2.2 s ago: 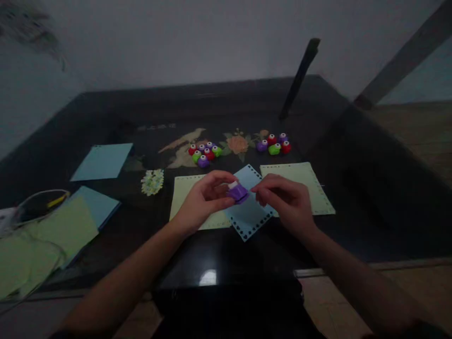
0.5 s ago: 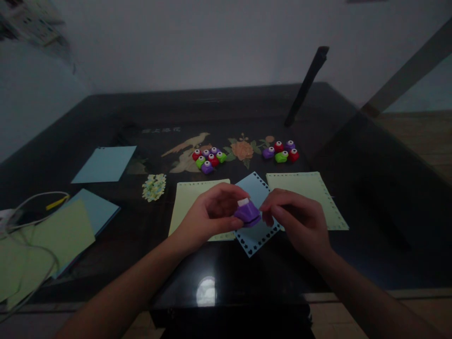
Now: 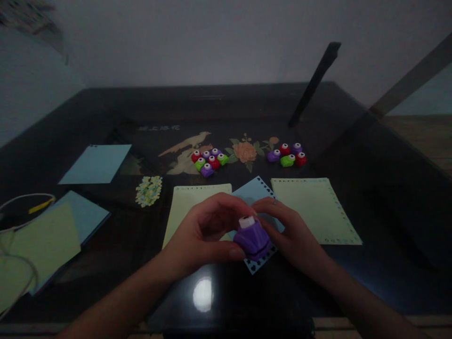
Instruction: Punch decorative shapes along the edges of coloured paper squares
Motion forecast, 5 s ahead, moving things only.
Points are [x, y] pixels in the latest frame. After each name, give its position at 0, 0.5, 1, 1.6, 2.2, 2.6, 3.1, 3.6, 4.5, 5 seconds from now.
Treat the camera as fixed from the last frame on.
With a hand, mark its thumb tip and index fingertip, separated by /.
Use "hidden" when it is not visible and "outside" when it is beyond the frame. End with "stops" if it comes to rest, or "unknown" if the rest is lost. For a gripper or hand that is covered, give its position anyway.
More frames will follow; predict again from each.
purple craft punch: [251, 238] [253, 233] [251, 229] [242, 204] [239, 203] [237, 206] [236, 211] [236, 210] [241, 213] [244, 216]
left hand: [247, 259]/[247, 217] [251, 251]/[249, 214] [247, 244]/[248, 211] [251, 215]/[250, 192] [247, 214]/[245, 192] [244, 216]/[242, 195] [243, 221]/[240, 203] [243, 218]/[239, 202] [247, 223]/[246, 204] [249, 228]/[251, 209]
right hand: [254, 217]/[247, 218] [250, 226]/[241, 221] [252, 228]/[241, 224] [251, 224]/[241, 221] [251, 222]/[242, 222] [263, 214]/[254, 213] [265, 228]/[245, 221] [264, 222]/[244, 214] [258, 190]/[263, 187] [264, 207]/[262, 201]

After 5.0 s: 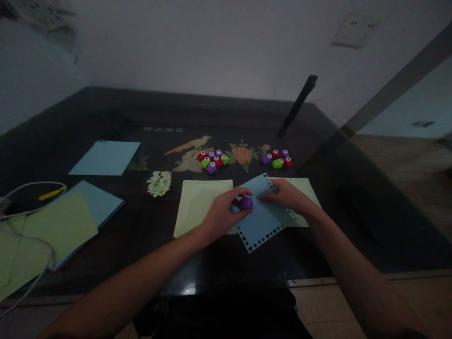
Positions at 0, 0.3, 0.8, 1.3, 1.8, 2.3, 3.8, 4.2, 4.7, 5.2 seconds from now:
purple craft punch: [246, 202] [240, 190] [238, 189] [239, 191] [239, 190] [241, 194] [243, 198] [241, 197] [239, 190] [228, 180]
blue paper square with punched edges: [259, 211] [273, 205] [294, 205] [299, 205] [298, 204] [290, 209] hidden [285, 221] [280, 223] [272, 234]
left hand: [250, 211]/[252, 196] [244, 197]/[246, 181] [240, 196]/[247, 179] [240, 198]/[248, 180] [240, 197]/[247, 179] [243, 199]/[249, 182] [243, 202]/[252, 188] [245, 203]/[251, 190] [245, 192]/[249, 184] [234, 179]/[236, 174]
right hand: [260, 197]/[258, 193] [279, 192]/[280, 194] [315, 196]/[296, 189] [312, 192]/[292, 190] [318, 194]/[294, 186] [306, 196]/[287, 190] unknown

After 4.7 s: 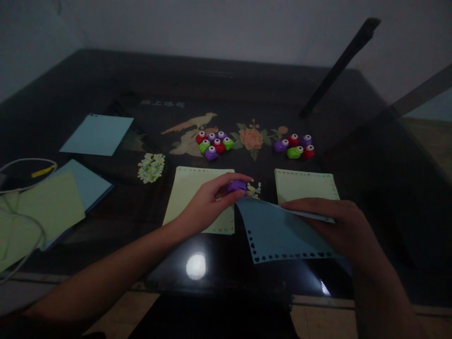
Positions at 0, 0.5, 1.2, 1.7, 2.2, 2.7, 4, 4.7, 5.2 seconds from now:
purple craft punch: [237, 187] [225, 173] [215, 170] [209, 163] [208, 164] [226, 180] [246, 199] [250, 205] [238, 186]
blue paper square with punched edges: [286, 230] [275, 239] [262, 267] [261, 268] [261, 268] [261, 268] [266, 276] [290, 254] [286, 188]
left hand: [245, 192]/[252, 180] [232, 173]/[237, 166] [218, 165]/[224, 161] [207, 157]/[213, 156] [209, 158]/[215, 157] [234, 182]/[236, 173] [254, 213]/[258, 191] [257, 222]/[263, 197] [245, 198]/[250, 176]
right hand: [297, 213]/[282, 209] [277, 217]/[274, 204] [257, 233]/[254, 219] [226, 186]/[223, 189] [241, 181]/[233, 187] [325, 272]/[320, 267] [322, 300]/[305, 301] [339, 258]/[342, 253] [323, 170]/[327, 167]

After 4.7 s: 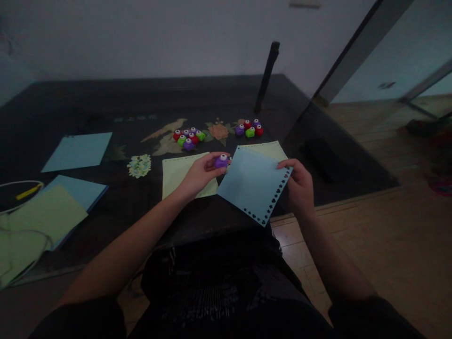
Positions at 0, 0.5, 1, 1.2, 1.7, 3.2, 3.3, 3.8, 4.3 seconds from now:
purple craft punch: [222, 162] [210, 151] [206, 149] [208, 150] [207, 152] [220, 160] stops
blue paper square with punched edges: [253, 183] [242, 147] [230, 146] [232, 144] [243, 127] [231, 129] stops
left hand: [228, 170]/[230, 156] [216, 155]/[217, 145] [214, 154]/[210, 142] [215, 155]/[213, 142] [215, 156]/[211, 144] [224, 162]/[220, 160] stops
right hand: [279, 175]/[278, 170] [257, 128]/[259, 126] [245, 141]/[237, 147] [240, 155]/[236, 152] [241, 147]/[241, 144] [232, 156]/[233, 147] [232, 156]/[233, 145] [232, 158]/[233, 142] [232, 159]/[232, 139]

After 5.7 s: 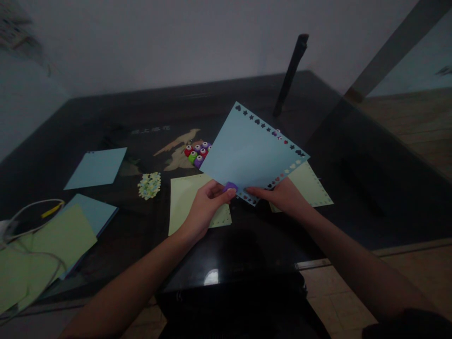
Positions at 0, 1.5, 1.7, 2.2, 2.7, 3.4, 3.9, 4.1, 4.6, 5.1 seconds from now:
purple craft punch: [231, 188] [234, 186] [233, 186] [234, 187] [236, 188] [236, 196] [237, 196] [236, 194] [233, 189] [240, 170]
blue paper square with punched edges: [249, 153] [252, 151] [251, 151] [251, 154] [260, 146] [269, 137] [263, 145] [266, 142] [293, 124] [354, 124]
left hand: [237, 190]/[233, 187] [239, 188]/[236, 189] [238, 187]/[236, 187] [238, 187]/[238, 183] [239, 194]/[237, 178] [239, 204]/[241, 175] [241, 205]/[242, 177] [241, 202]/[241, 182] [236, 189]/[234, 176] [248, 172]/[244, 159]
right hand: [247, 189]/[247, 163] [250, 186]/[251, 163] [250, 185]/[251, 163] [250, 185]/[252, 157] [256, 178]/[258, 156] [260, 170]/[257, 165] [258, 172]/[252, 163] [261, 169]/[257, 164] [284, 155]/[285, 151] [339, 157]/[340, 154]

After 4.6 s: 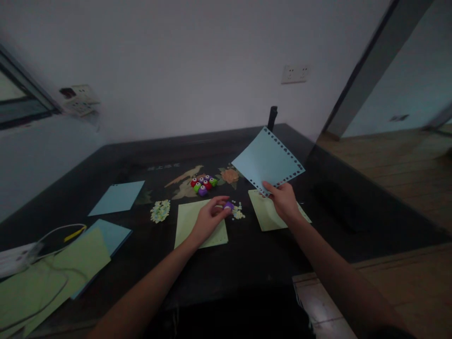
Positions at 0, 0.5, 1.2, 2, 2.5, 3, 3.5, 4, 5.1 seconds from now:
purple craft punch: [228, 206] [233, 193] [240, 171] [246, 169] stops
blue paper square with punched edges: [266, 162] [305, 162] [309, 178] [299, 182] [284, 191] [280, 195] [278, 206] stops
left hand: [231, 208]/[229, 199] [238, 195]/[236, 186] [243, 174]/[242, 173] [244, 170]/[243, 163] [260, 192]/[257, 197] [262, 204]/[257, 195] [263, 215]/[259, 207] [263, 215]/[259, 208] [259, 210]/[259, 201]
right hand: [262, 182]/[265, 180] [299, 182]/[302, 181] [310, 194]/[307, 192] [305, 196]/[303, 192] [294, 203]/[292, 197] [302, 199]/[302, 193] [300, 205]/[299, 199] [299, 207]/[297, 200] [304, 204]/[301, 199]

